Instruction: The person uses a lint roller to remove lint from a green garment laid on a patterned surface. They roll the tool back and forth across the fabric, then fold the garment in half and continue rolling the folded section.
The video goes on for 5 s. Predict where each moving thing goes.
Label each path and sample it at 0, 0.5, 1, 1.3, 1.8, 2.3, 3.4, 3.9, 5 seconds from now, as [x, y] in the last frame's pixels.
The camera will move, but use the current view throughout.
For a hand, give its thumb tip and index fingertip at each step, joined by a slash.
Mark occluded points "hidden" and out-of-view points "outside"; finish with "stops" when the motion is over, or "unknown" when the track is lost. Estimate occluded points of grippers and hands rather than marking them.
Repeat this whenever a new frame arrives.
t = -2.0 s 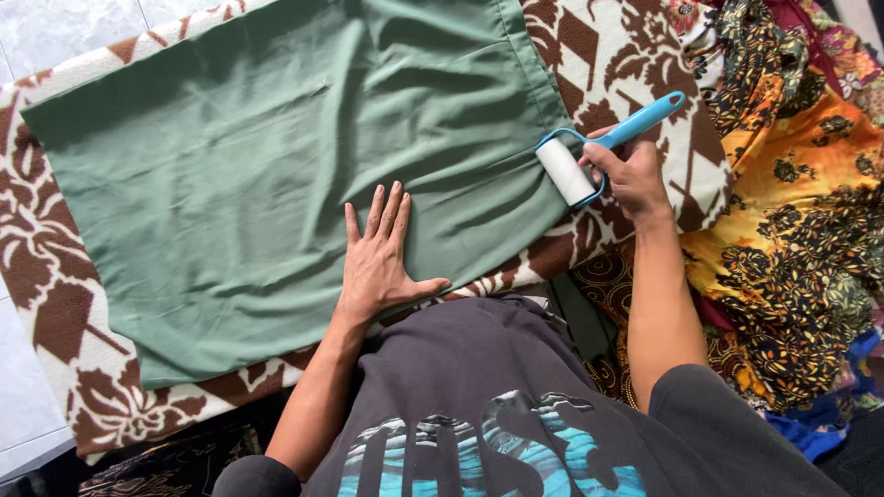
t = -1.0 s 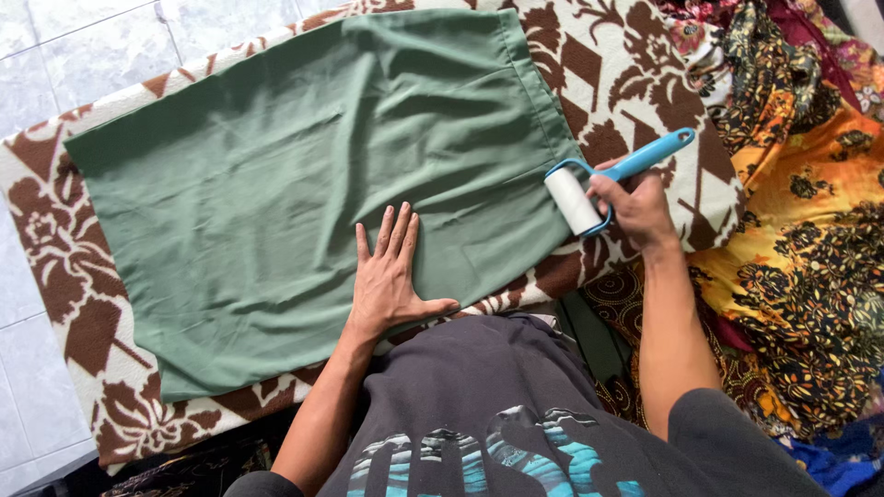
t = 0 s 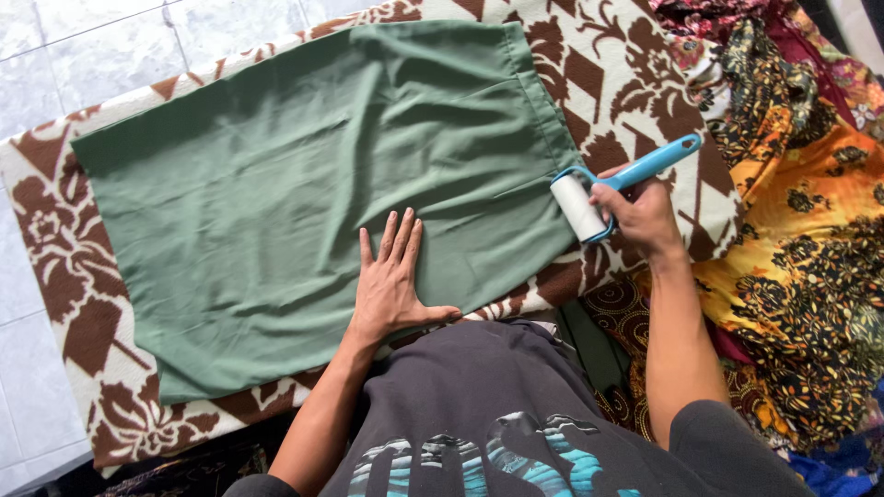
blue-handled lint roller: [613, 184] [489, 246] [607, 174] [493, 246] [615, 165] [480, 248] [500, 234] [637, 156] [575, 184]
right hand: [594, 187]/[598, 180] [476, 253]/[477, 247] [587, 179]/[588, 172] [480, 254]/[480, 247] [594, 171]/[596, 169] [470, 252]/[471, 249] [487, 239]/[486, 240] [612, 158]/[615, 152] [554, 183]/[556, 183]

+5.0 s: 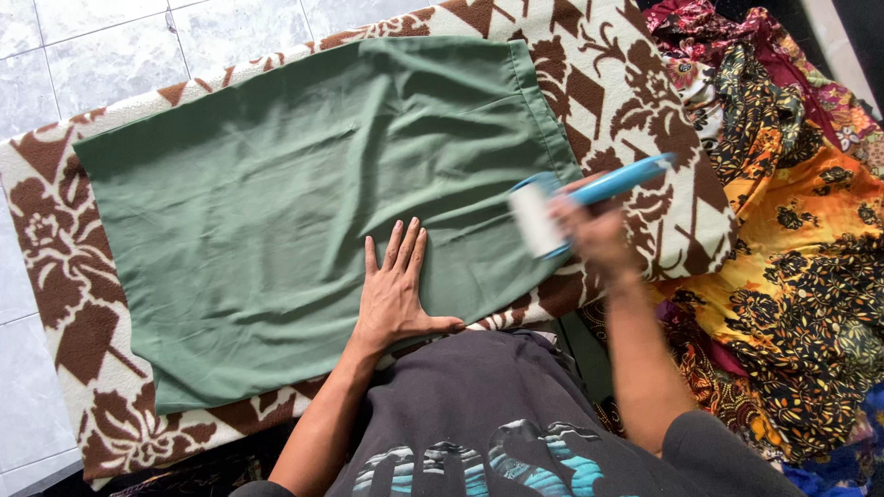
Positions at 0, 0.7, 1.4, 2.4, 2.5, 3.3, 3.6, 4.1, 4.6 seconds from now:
blue-handled lint roller: [577, 199] [632, 169] [535, 233] [574, 206] [608, 190] [507, 168] [581, 140] [459, 191] [567, 148]
left hand: [465, 330]/[417, 229] [463, 328]/[417, 229] [464, 329]/[418, 230] [466, 328]/[420, 227] [467, 330]/[421, 227] [441, 254]/[395, 167] [447, 247]/[394, 165] stops
right hand: [557, 198]/[558, 198] [611, 177]/[616, 170] [514, 239]/[519, 235] [553, 211]/[556, 207] [586, 191]/[589, 190] [494, 168]/[497, 163] [563, 140]/[566, 133] [450, 190]/[454, 181] [550, 148]/[554, 141]

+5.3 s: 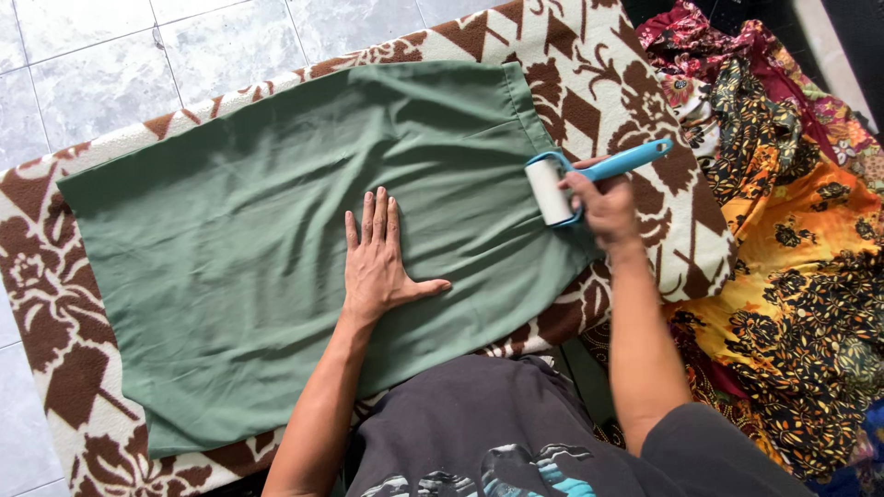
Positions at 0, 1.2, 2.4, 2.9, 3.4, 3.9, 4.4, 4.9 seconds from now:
blue-handled lint roller: [587, 175] [588, 173] [478, 214] [586, 164] [480, 213] [595, 166] [471, 216] [598, 162]
right hand: [569, 173]/[574, 165] [570, 171]/[574, 162] [462, 219]/[465, 206] [569, 162]/[572, 157] [460, 215]/[467, 205] [577, 165]/[579, 160] [454, 217]/[459, 207] [577, 161]/[579, 158]

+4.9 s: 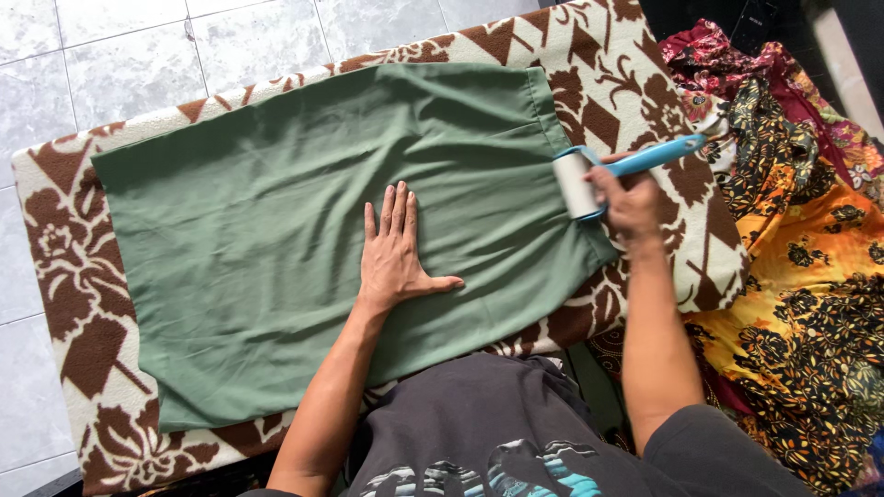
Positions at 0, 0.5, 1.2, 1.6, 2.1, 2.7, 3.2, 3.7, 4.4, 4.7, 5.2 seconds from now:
blue-handled lint roller: [615, 170] [483, 217] [638, 159] [471, 217] [653, 155] [503, 208] [651, 157] [504, 206] [521, 192] [484, 214] [628, 160]
right hand: [595, 168]/[597, 164] [466, 218]/[469, 210] [616, 152]/[619, 149] [456, 218]/[458, 210] [622, 150]/[625, 146] [487, 207]/[489, 200] [629, 151]/[631, 145] [490, 205]/[492, 199] [506, 189]/[509, 182] [476, 212]/[479, 205] [608, 153]/[617, 146]

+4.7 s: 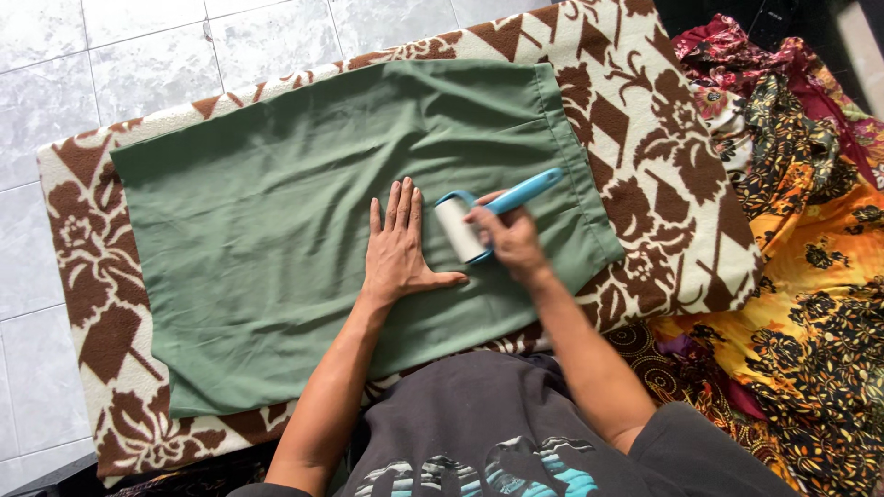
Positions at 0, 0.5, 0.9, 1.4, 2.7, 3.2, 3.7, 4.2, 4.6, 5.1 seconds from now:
blue-handled lint roller: [488, 211] [634, 157] [486, 212] [668, 148] [468, 150] [607, 107] [485, 144] [611, 105] [511, 128] [581, 119]
left hand: [466, 282]/[410, 188] [464, 283]/[408, 191] [466, 283]/[409, 189] [469, 284]/[412, 189] [425, 191]/[406, 149] stops
right hand: [479, 208]/[482, 202] [614, 150]/[623, 143] [471, 215]/[474, 206] [643, 141]/[651, 135] [452, 148]/[455, 141] [590, 102]/[597, 97] [470, 139]/[472, 136] [590, 102]/[597, 97] [495, 126]/[499, 122] [562, 116]/[568, 112]

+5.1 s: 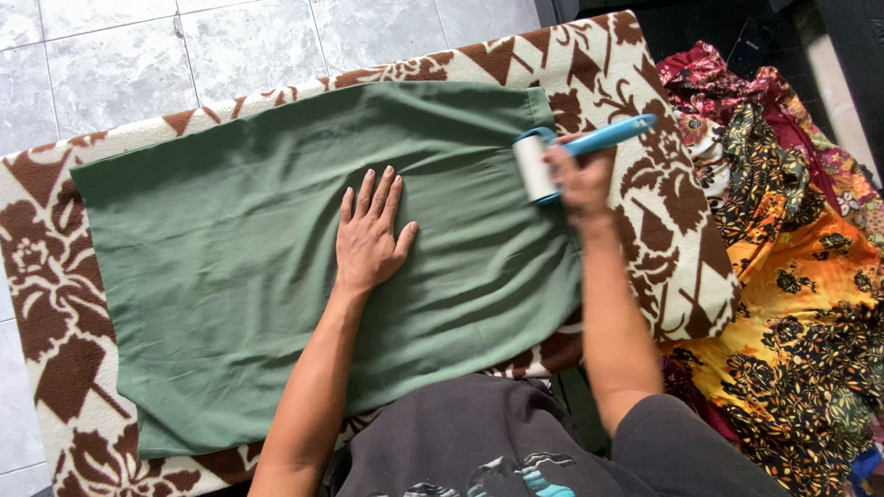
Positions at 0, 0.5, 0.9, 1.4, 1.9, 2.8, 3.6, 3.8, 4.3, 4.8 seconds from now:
blue-handled lint roller: [570, 150] [484, 164] [528, 156] [570, 142] [510, 167] [489, 177] [450, 185] [514, 162] [580, 129] [503, 164]
right hand: [552, 148]/[557, 143] [467, 163]/[470, 157] [510, 157]/[513, 152] [552, 136]/[555, 132] [493, 165]/[496, 160] [473, 177]/[478, 168] [432, 184]/[434, 176] [498, 164]/[506, 156] [559, 124]/[563, 120] [489, 160]/[491, 156]

